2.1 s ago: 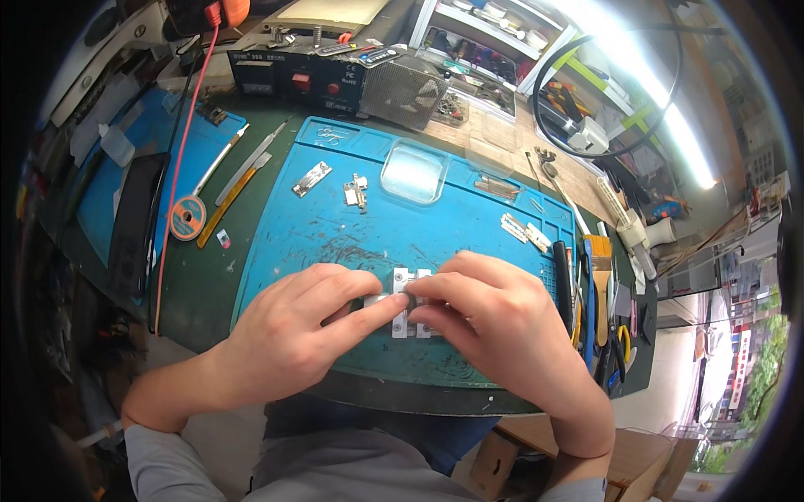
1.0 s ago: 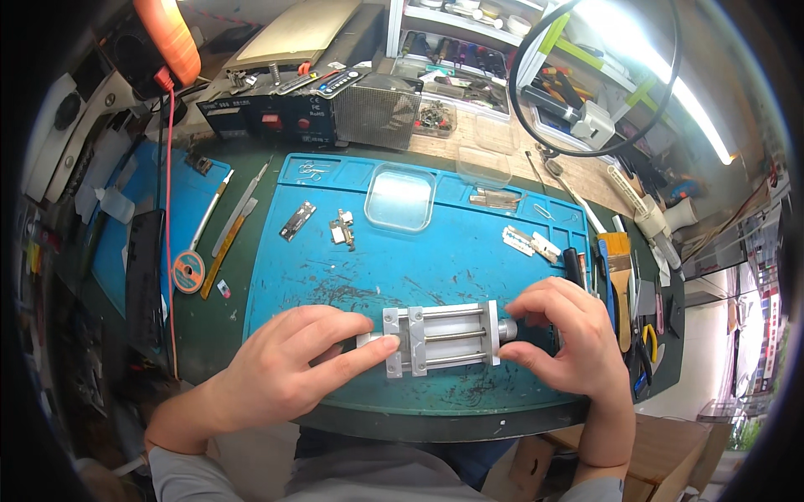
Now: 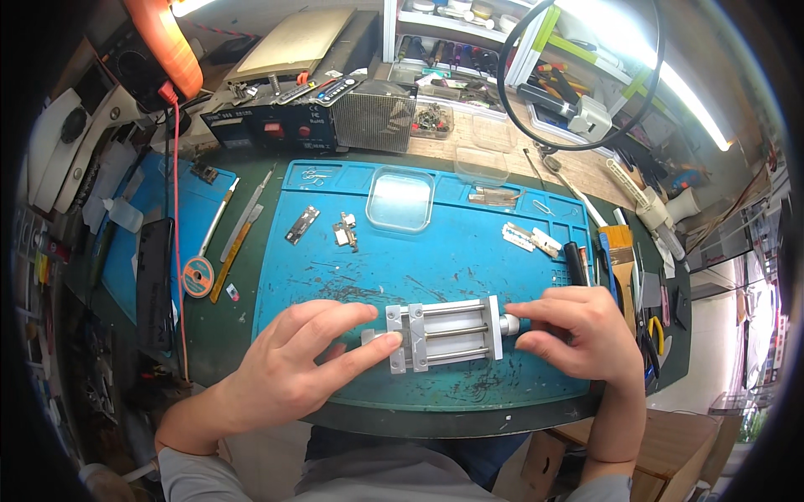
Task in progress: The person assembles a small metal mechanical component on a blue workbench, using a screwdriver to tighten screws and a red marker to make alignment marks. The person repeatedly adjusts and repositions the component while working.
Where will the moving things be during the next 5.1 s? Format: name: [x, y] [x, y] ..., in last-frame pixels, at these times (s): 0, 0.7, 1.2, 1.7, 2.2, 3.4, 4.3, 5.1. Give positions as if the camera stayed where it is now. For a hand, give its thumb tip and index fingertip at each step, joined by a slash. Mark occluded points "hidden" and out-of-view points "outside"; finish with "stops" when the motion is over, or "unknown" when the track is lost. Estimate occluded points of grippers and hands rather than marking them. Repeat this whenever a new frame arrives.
right hand: [521, 339]/[518, 318] [526, 331]/[533, 319] [518, 329]/[522, 316] [511, 336]/[516, 313] [513, 334]/[518, 315] [436, 379]/[419, 338] [438, 376]/[423, 335] [453, 370]/[419, 343]

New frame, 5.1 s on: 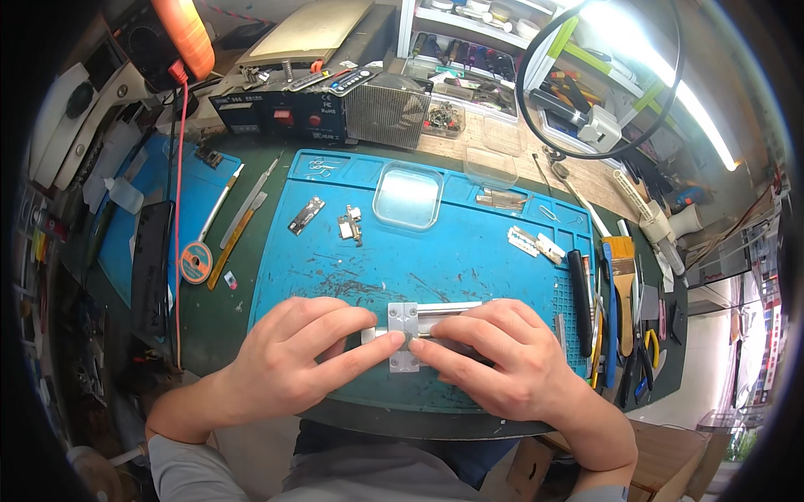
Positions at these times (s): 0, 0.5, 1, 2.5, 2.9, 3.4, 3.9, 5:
left hand: [338, 347]/[394, 340] [337, 350]/[391, 336] [334, 344]/[393, 334] [333, 353]/[394, 345] [347, 369]/[378, 360] [348, 368]/[377, 358] [349, 364]/[382, 341] [350, 365]/[392, 347]

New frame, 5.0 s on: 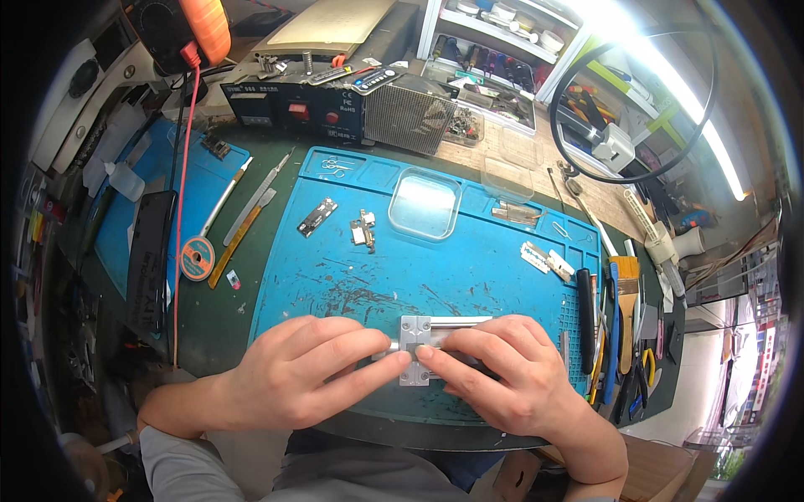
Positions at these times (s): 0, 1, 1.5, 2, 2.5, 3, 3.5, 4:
small silver metal vise: [443, 339] [443, 339] [441, 339] [442, 340] [441, 340] [442, 340] [441, 342] [436, 353]
left hand: [354, 373]/[400, 358] [352, 368]/[398, 350] [346, 363]/[391, 343] [353, 367]/[398, 348] [353, 366]/[398, 347] [353, 365]/[401, 348] [352, 367]/[399, 345] [319, 333]/[349, 328]
right hand: [447, 387]/[427, 346] [445, 386]/[426, 348] [446, 387]/[427, 349] [448, 384]/[430, 346] [461, 381]/[436, 347] [461, 379]/[434, 350] [440, 381]/[430, 353] [421, 314]/[439, 303]

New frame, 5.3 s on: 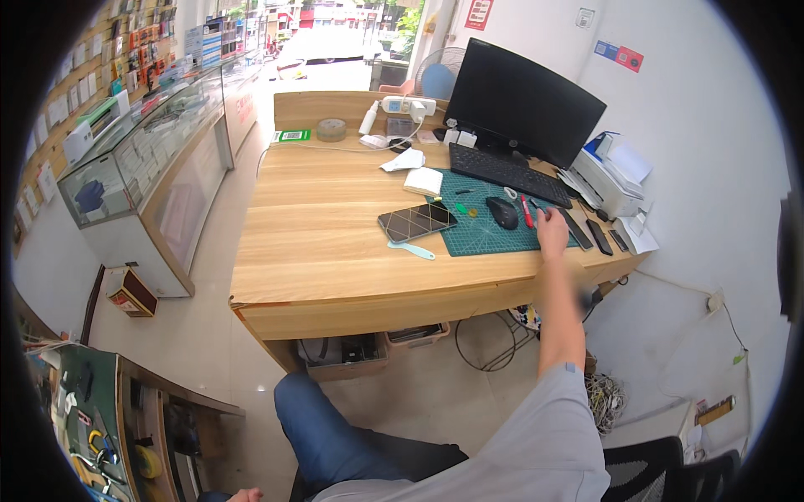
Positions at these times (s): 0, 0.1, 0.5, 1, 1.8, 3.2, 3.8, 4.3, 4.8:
red marker pen: [526, 211] [533, 210] [488, 183] outside [112, 495] hidden hidden hidden hidden
left hand: [250, 489]/[248, 477] [251, 487]/[247, 474] [250, 496]/[238, 481] outside unknown
right hand: [546, 212]/[554, 209] [540, 210]/[549, 206] [488, 203]/[487, 193] outside unknown

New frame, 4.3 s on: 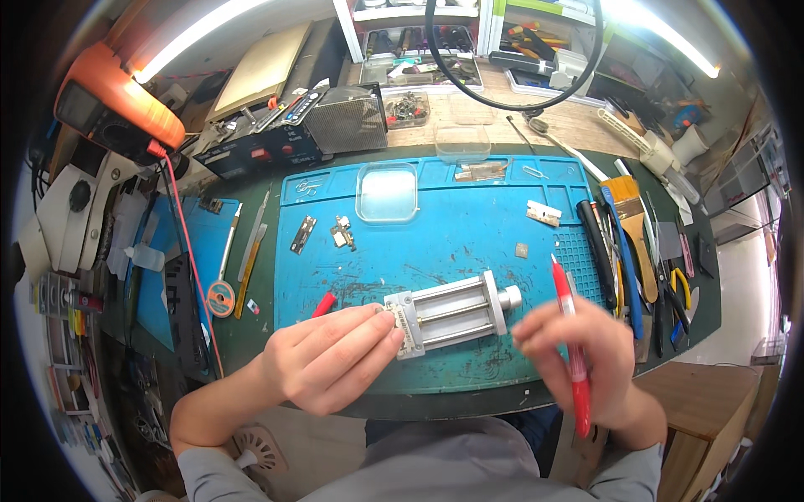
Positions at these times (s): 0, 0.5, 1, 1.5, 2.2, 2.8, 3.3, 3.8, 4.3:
red marker pen: [572, 348] [574, 384] [567, 378] [578, 378] [569, 374] [562, 372] [567, 376] [541, 360] [523, 345]
double-edge razor blade: [401, 329] [401, 341] [399, 339] [401, 353] [387, 341] [404, 347] [405, 349] [405, 354] [389, 349]
left hand: [371, 339]/[390, 327] [373, 352]/[391, 342] [371, 349]/[390, 338] [373, 363]/[390, 354] [354, 351]/[371, 335] [374, 358]/[393, 345] [381, 359]/[398, 348] [384, 365]/[395, 352] [365, 353]/[374, 349]
right hand: [524, 357]/[532, 338] [522, 384]/[536, 376] [525, 369]/[537, 367] [552, 404]/[562, 332] [539, 389]/[551, 322] [528, 375]/[544, 323] [529, 376]/[545, 334] [463, 363]/[458, 331] [446, 346]/[454, 326]

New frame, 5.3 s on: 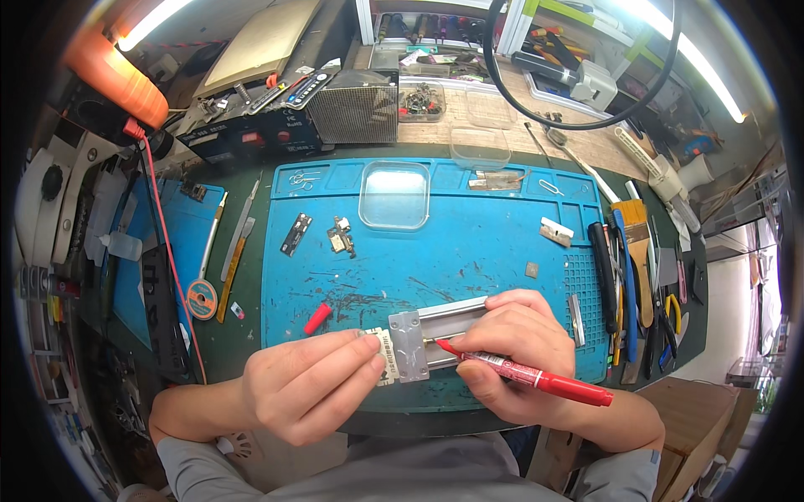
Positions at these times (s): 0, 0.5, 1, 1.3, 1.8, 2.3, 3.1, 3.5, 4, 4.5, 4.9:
red marker pen: [525, 375] [525, 375] [523, 375] [522, 375] [518, 379] [515, 382] [495, 412] [484, 402] [477, 399] stops
double-edge razor blade: [383, 356] [386, 356] [388, 355] [389, 356] [401, 363] [392, 368] [413, 380] [419, 371] [427, 371] stops
left hand: [357, 364]/[370, 355] [360, 363]/[372, 355] [357, 363]/[372, 353] [358, 364]/[374, 354] [374, 377]/[389, 362] [373, 380]/[398, 373] [401, 402]/[415, 386] [408, 398]/[417, 380] stops

